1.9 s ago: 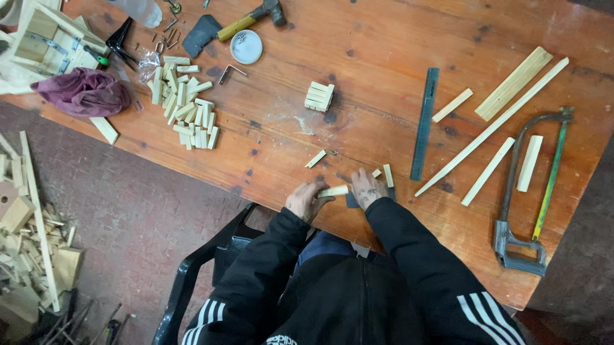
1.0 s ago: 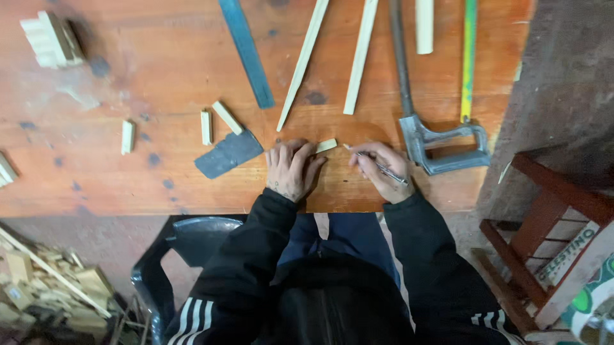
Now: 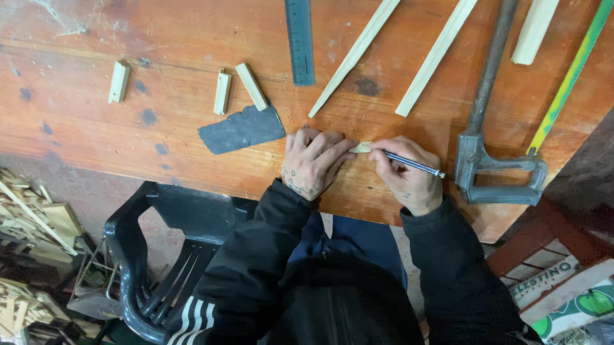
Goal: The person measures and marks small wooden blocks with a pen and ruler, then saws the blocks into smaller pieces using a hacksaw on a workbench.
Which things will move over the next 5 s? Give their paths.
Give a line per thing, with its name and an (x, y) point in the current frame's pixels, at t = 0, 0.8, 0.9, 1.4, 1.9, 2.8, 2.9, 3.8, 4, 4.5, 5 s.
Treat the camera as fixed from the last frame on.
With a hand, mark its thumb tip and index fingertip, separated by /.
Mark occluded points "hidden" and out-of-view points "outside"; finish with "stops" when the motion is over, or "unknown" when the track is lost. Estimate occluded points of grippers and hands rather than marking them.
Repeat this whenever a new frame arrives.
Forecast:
small wooden block: (357, 148) (355, 150) (354, 152) (311, 164) (311, 164) (311, 164) (311, 164) (350, 160) (347, 161) (334, 183) (338, 183)
dark pen with metal tip: (409, 162) (421, 171) (409, 164) (304, 20) (165, 10) (169, 195) (164, 205) (430, 188) (413, 179) (419, 205) (426, 210)
blue plastic ruler: (299, 36) (299, 36) (299, 36) outside outside (202, 123) (200, 126) (456, 190) (439, 172) (462, 199) (464, 203)
left hand: (355, 155)/(353, 143) (355, 156)/(354, 144) (356, 156)/(353, 144) (312, 167)/(308, 151) (220, 196)/(225, 193) (180, 184)/(188, 185) (160, 193)/(167, 192) (335, 160)/(328, 139) (327, 159)/(328, 148) (315, 185)/(323, 166) (313, 189)/(324, 167)
right hand: (373, 151)/(372, 145) (387, 154)/(379, 149) (388, 143)/(380, 138) (283, 26)/(292, 13) (168, 36)/(164, 28) (162, 200)/(150, 185) (152, 216)/(144, 194) (406, 175)/(395, 186) (391, 167)/(383, 177) (395, 186)/(393, 171) (400, 190)/(399, 173)

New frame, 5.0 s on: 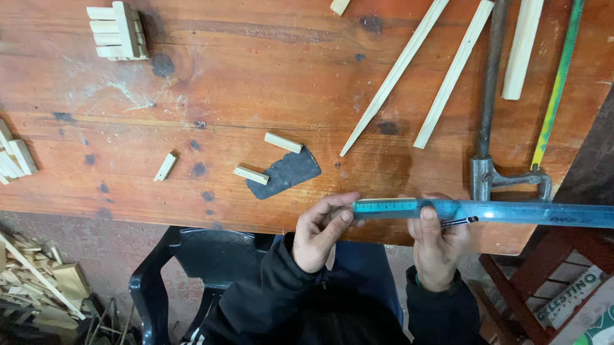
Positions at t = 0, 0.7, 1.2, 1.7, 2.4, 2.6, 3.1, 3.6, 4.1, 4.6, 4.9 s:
small wooden block: (385, 203) (380, 204) (373, 205) (369, 205) (365, 204) (351, 200) (286, 182) (275, 195) (462, 202) outside outside
dark pen with metal tip: (454, 222) (445, 221) (435, 221) (432, 222) (431, 210) (425, 205) (379, 116) (321, 140) stops
blue plastic ruler: (485, 212) (487, 210) (471, 207) (468, 209) (455, 197) (448, 191) (403, 97) (334, 39) stops
hacksaw with green-yellow blade: (523, 94) (523, 94) (523, 94) (523, 94) (523, 94) (523, 94) (523, 94) (523, 94) (498, 91) outside outside
left hand: (349, 214)/(356, 195) (355, 214)/(351, 193) (344, 212)/(340, 199) (344, 211)/(339, 200) (353, 225)/(341, 193) (346, 219)/(334, 190) (304, 197)/(292, 183) (288, 200)/(280, 197) (410, 195)/(404, 193) (550, 178)/(541, 177) (566, 167)/(577, 163)
right hand: (425, 208)/(422, 194) (415, 208)/(413, 193) (406, 210)/(404, 197) (402, 211)/(400, 199) (403, 202)/(396, 191) (395, 196)/(388, 184) (352, 114)/(351, 120) (379, 163)/(384, 134) (490, 213)/(488, 200) outside outside

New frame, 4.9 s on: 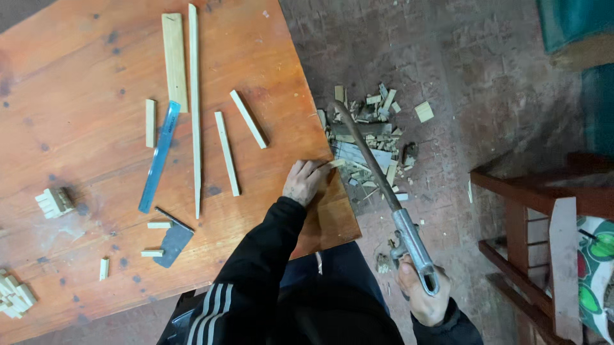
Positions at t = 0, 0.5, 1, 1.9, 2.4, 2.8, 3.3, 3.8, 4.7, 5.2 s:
hacksaw with green-yellow blade: (387, 194) (375, 186) (364, 181) (360, 159) (343, 136) (343, 130) (335, 131) (335, 131) (338, 129) (356, 96)
left hand: (322, 169)/(329, 164) (322, 164)/(328, 158) (324, 168)/(328, 160) (323, 167)/(321, 167) (322, 166)/(318, 169) (322, 159)/(319, 155) (311, 130)/(302, 108) (312, 127)/(301, 106) (317, 124)/(300, 109) (303, 126)/(296, 108)
right hand: (404, 263)/(401, 268) (390, 259)/(389, 259) (375, 249)/(375, 256) (363, 196)/(365, 205) (333, 155)/(340, 174) (331, 150)/(338, 163) (321, 155)/(330, 170) (323, 152)/(332, 168) (328, 145)/(341, 160) (371, 135)/(379, 154)

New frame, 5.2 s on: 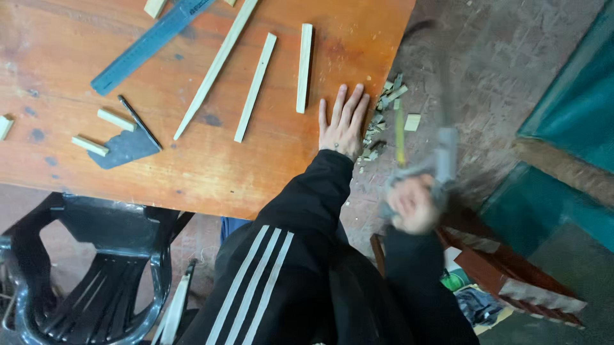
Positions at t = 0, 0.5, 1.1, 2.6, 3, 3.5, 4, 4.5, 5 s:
hacksaw with green-yellow blade: (424, 125) (415, 207) (407, 207) (393, 165) (422, 203) (415, 169) (392, 144) (396, 134) (399, 137)
left hand: (359, 119)/(365, 96) (360, 120)/(369, 95) (361, 117)/(369, 93) (353, 114)/(369, 89) (359, 113)/(374, 88) (355, 118)/(371, 95) (350, 116)/(367, 91) (357, 128)/(365, 112) (357, 149)/(355, 146)
right hand: (420, 180)/(416, 202) (406, 273)/(412, 290) (399, 274)/(401, 289) (381, 197)/(383, 214) (434, 266)/(431, 300) (410, 208)/(411, 242) (379, 162)/(379, 185) (381, 150)/(382, 171) (391, 145)/(396, 167)

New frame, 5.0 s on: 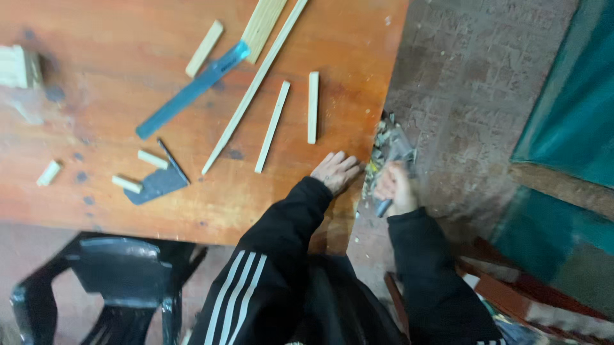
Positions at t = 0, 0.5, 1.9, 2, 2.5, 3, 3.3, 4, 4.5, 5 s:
hacksaw with green-yellow blade: (395, 153) (431, 211) (396, 148) (392, 146) (409, 172) (393, 161) (402, 158) (411, 164) (407, 169) (414, 183)
left hand: (360, 169)/(358, 167) (358, 169)/(358, 169) (362, 173)/(359, 170) (363, 171)/(359, 169) (367, 168)/(360, 168) (362, 166)/(360, 164) (353, 172)/(353, 167) (353, 166)/(352, 167) (348, 175)/(354, 165) (358, 170)/(363, 164)
right hand: (390, 161)/(396, 180) (443, 270)/(456, 290) (388, 170)/(395, 187) (386, 160)/(400, 182) (414, 190)/(430, 218) (382, 178)/(393, 201) (385, 155)/(390, 178) (391, 168)/(392, 184) (396, 187)/(409, 213) (409, 200)/(420, 233)

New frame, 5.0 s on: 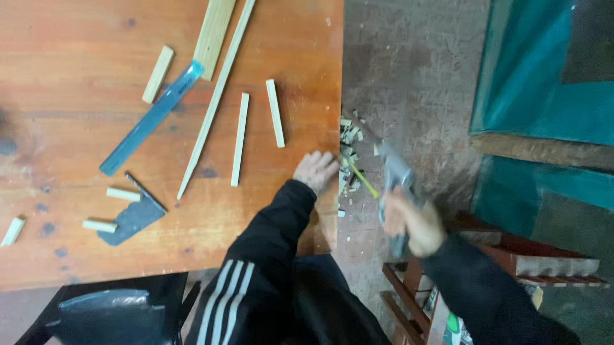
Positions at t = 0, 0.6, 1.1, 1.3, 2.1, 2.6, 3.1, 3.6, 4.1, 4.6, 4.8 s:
hacksaw with green-yellow blade: (384, 172) (356, 146) (355, 146) (355, 140) (358, 151) (358, 155) (354, 141) (379, 162) (356, 153) (354, 149) (356, 145)
right hand: (383, 189)/(399, 217) (345, 161)/(358, 177) (346, 155)/(359, 168) (347, 155)/(360, 169) (346, 153)/(359, 168) (345, 161)/(358, 175) (345, 152)/(361, 169) (384, 178)/(394, 186) (347, 159)/(359, 172) (343, 159)/(357, 172) (349, 155)/(361, 166)

